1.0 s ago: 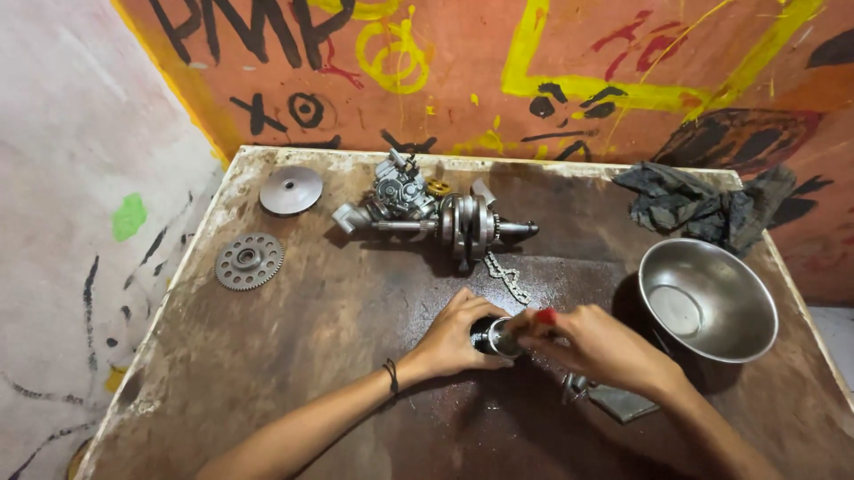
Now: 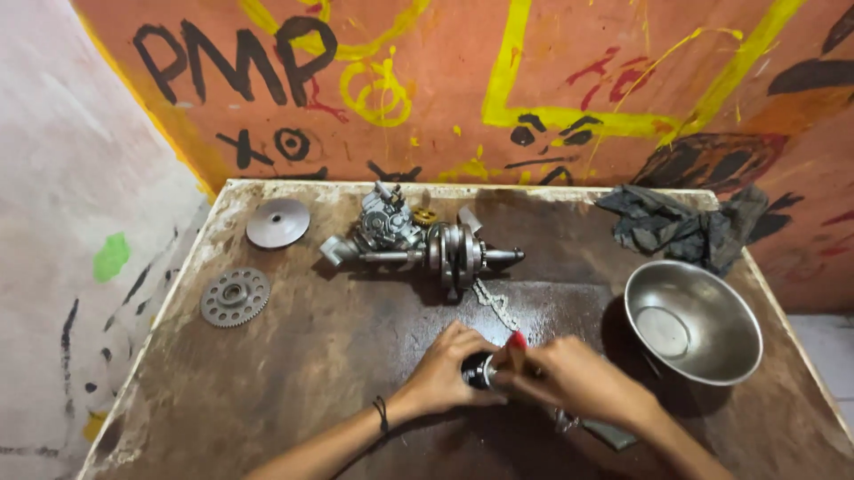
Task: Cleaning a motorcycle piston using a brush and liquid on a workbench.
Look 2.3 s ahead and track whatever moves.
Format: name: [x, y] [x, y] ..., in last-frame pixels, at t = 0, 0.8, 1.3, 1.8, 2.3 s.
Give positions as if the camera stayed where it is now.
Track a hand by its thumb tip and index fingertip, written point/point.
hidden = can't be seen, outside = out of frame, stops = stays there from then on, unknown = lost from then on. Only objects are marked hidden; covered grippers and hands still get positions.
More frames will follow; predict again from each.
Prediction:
wooden brush with red tip: [511, 357] [514, 359] [514, 385] [499, 377] [517, 341]
right hand: [506, 378]/[499, 358] [497, 381]/[489, 364] [491, 393]/[481, 371] [495, 392]/[485, 371] [502, 365]/[507, 355]

